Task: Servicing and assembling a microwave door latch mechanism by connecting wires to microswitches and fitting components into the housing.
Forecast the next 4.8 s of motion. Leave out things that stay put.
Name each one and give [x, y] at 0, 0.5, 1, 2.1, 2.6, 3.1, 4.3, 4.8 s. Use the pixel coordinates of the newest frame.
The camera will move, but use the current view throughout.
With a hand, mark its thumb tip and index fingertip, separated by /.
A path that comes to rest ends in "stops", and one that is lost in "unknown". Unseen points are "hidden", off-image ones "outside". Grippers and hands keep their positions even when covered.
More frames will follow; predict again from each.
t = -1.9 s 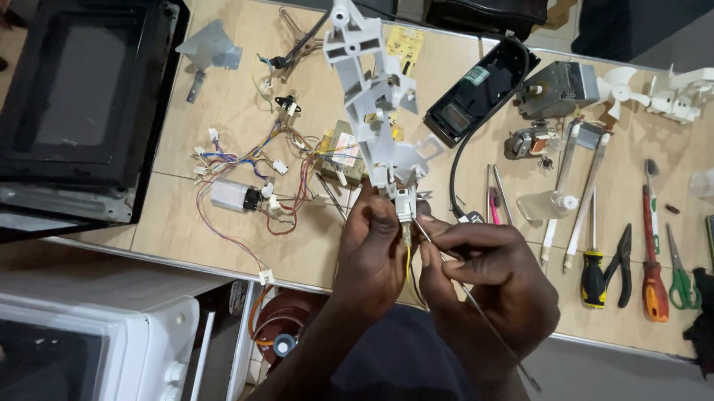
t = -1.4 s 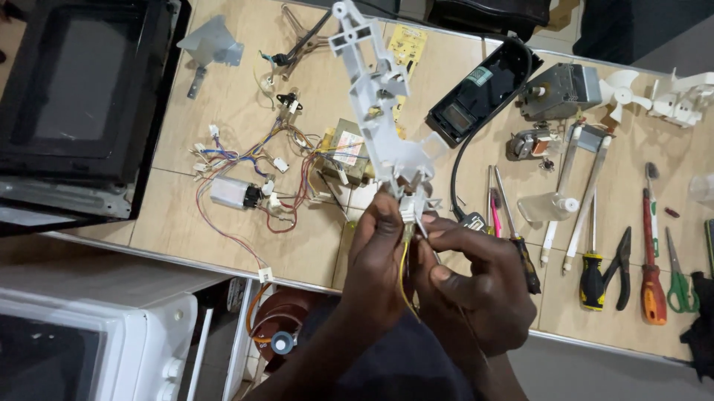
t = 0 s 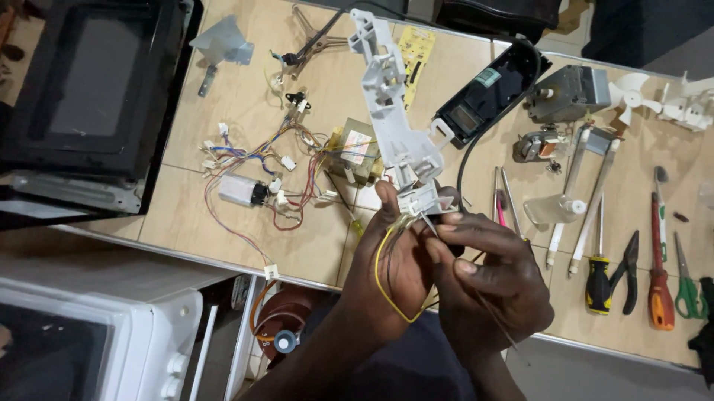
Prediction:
white plastic door latch housing with wired microswitch: [393, 118] [373, 138] [374, 132] [397, 121] [403, 125] [375, 122] [338, 142] [329, 147]
thin metal rod tool: [477, 292] [491, 274] [478, 268] [495, 297] [513, 279] [493, 302] [455, 298] [471, 281]
left hand: [383, 186]/[438, 187] [398, 217]/[430, 204] [397, 201]/[422, 196] [388, 195]/[409, 184] [382, 191]/[406, 200] [388, 204]/[416, 193] [373, 210]/[405, 196] [384, 214]/[388, 231]
right hand: [432, 243]/[456, 268] [442, 234]/[481, 270] [442, 216]/[459, 250] [433, 234]/[446, 250] [444, 234]/[472, 255] [433, 235]/[445, 268] [437, 269]/[439, 269] [444, 256]/[466, 278]

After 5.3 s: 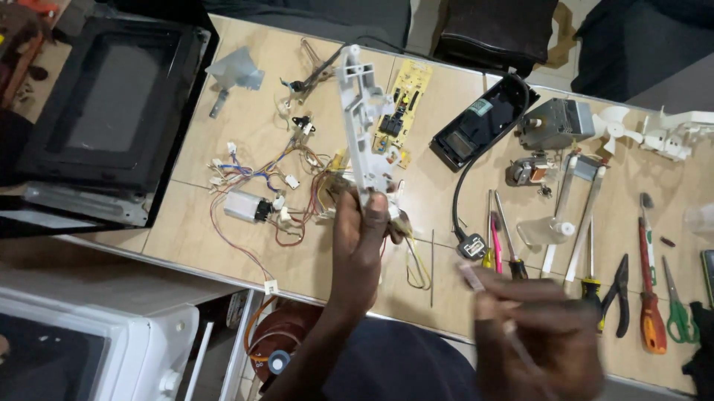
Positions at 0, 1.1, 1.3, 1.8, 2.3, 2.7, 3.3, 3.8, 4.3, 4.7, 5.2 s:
white plastic door latch housing with wired microswitch: [361, 136] [463, 158] [471, 157] [477, 155] [503, 152] [507, 158] [505, 153] [509, 146] [515, 153] [538, 152] [537, 159]
thin metal rod tool: [509, 332] [521, 244] [525, 243] [538, 247] [530, 244] [543, 238] [548, 236] [546, 251] [554, 246] [539, 247] [551, 249]
left hand: [381, 200]/[385, 199] [404, 232]/[430, 215] [409, 229]/[434, 218] [407, 230]/[439, 230] [410, 234]/[440, 226] [413, 233]/[446, 222] [412, 230]/[446, 233] [411, 232]/[448, 225] [418, 233]/[450, 216] [422, 233]/[454, 220] [421, 234]/[457, 228]
right hand: [492, 307]/[503, 311] [492, 233]/[511, 241] [497, 229]/[514, 237] [495, 233]/[518, 240] [495, 236]/[516, 239] [498, 233]/[515, 237] [503, 233]/[522, 234] [511, 242]/[538, 246] [506, 239]/[531, 244] [517, 242]/[525, 244] [510, 244]/[527, 244]

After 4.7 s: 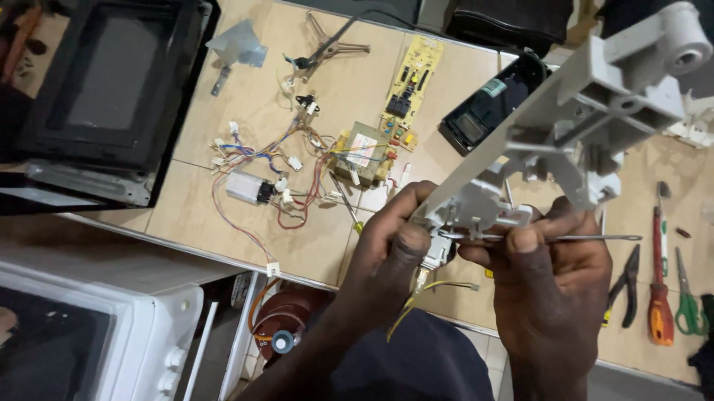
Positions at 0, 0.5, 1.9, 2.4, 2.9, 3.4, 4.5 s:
white plastic door latch housing with wired microswitch: [552, 134] [550, 142] [512, 148] [511, 151] [514, 155] [518, 147] [561, 172]
thin metal rod tool: [547, 237] [560, 240] [551, 234] [550, 233] [556, 259] [536, 243] [554, 246]
left hand: [421, 221]/[457, 207] [420, 222]/[459, 215] [413, 217]/[453, 224] [410, 223]/[452, 217] [403, 230]/[448, 212] [401, 227]/[448, 208] [419, 232]/[460, 232]
right hand: [522, 231]/[531, 233] [515, 233]/[533, 233] [511, 229]/[534, 233] [500, 233]/[525, 236] [507, 249]/[534, 253] [508, 241]/[527, 240] [523, 246]/[532, 247]

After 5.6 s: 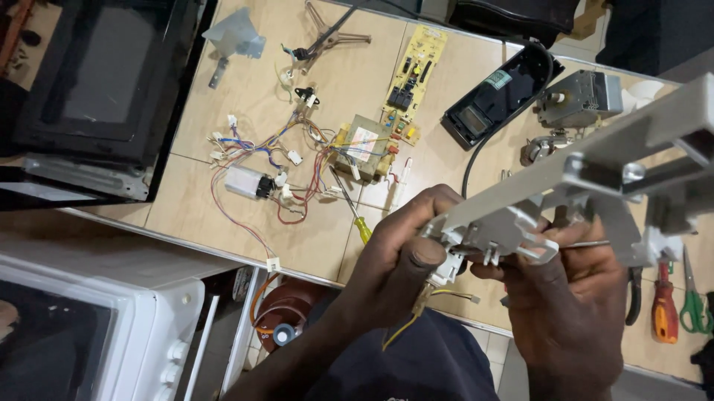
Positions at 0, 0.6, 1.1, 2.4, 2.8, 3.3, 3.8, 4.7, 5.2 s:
white plastic door latch housing with wired microswitch: [580, 184] [589, 184] [517, 139] [464, 137] [504, 193] [528, 210] [450, 159] [376, 162] [356, 174]
thin metal rod tool: [569, 246] [574, 244] [533, 226] [591, 327] [517, 258] [528, 282] [614, 279] [531, 324] [496, 310]
left hand: [431, 238]/[467, 233] [432, 243]/[469, 244] [430, 207]/[446, 227] [418, 219]/[418, 241] [458, 278]/[461, 222] [450, 279]/[466, 250] [416, 249]/[411, 228] [430, 256]/[412, 223] [422, 256]/[406, 231]
right hand: [532, 246]/[542, 240] [524, 245]/[527, 251] [516, 224]/[521, 227] [553, 277]/[518, 246] [465, 249]/[456, 219] [459, 267]/[465, 246] [584, 261]/[537, 228] [495, 311]/[518, 304] [496, 331]/[479, 297]

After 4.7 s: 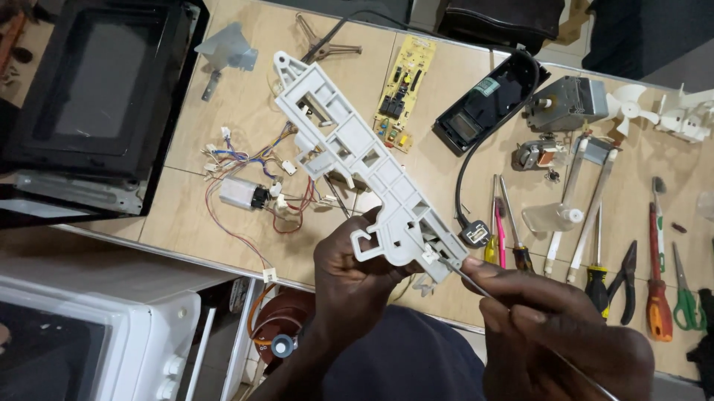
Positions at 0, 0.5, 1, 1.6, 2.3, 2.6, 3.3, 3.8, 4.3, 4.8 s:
white plastic door latch housing with wired microswitch: [368, 169] [348, 182] [335, 189] [368, 164] [371, 155] [374, 162] [377, 169] [373, 162] [390, 162] [394, 159]
thin metal rod tool: [524, 325] [491, 312] [470, 324] [492, 323] [512, 338] [493, 328] [542, 334] [506, 347] [512, 346] [487, 339]
left hand: [424, 261]/[405, 229] [416, 260]/[400, 237] [415, 259]/[408, 237] [387, 281]/[387, 221] [403, 266]/[399, 230] [406, 256]/[416, 213] [413, 268]/[400, 240] [405, 264]/[404, 235] [411, 263]/[407, 228] [410, 254]/[406, 228]
right hand: [489, 314]/[511, 306] [492, 333]/[474, 300] [469, 335]/[462, 295] [481, 329]/[470, 284] [477, 335]/[484, 297] [466, 347]/[460, 312] [473, 283]/[490, 297] [474, 322]/[485, 318] [463, 315]/[464, 303] [446, 327]/[452, 310]

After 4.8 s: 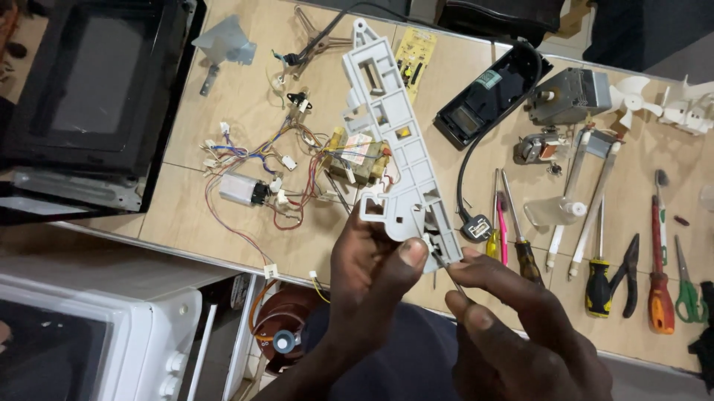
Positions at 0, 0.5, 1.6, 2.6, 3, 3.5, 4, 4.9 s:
white plastic door latch housing with wired microswitch: [399, 150] [385, 155] [394, 141] [413, 143] [398, 142] [409, 148] [413, 159] [488, 245]
thin metal rod tool: [496, 332] [514, 322] [493, 332] [521, 342] [520, 328] [513, 341] [511, 346] [614, 339]
left hand: [416, 247]/[412, 221] [411, 246]/[408, 220] [399, 246]/[405, 207] [416, 248]/[418, 213] [404, 242]/[403, 201] [412, 252]/[411, 210] [401, 244]/[404, 193] [380, 220]/[413, 233]
right hand: [454, 321]/[461, 303] [487, 310]/[512, 309] [457, 295]/[464, 298] [467, 277]/[461, 296] [460, 278]/[468, 295] [463, 282]/[462, 304] [453, 283]/[469, 304] [563, 294]/[588, 298]

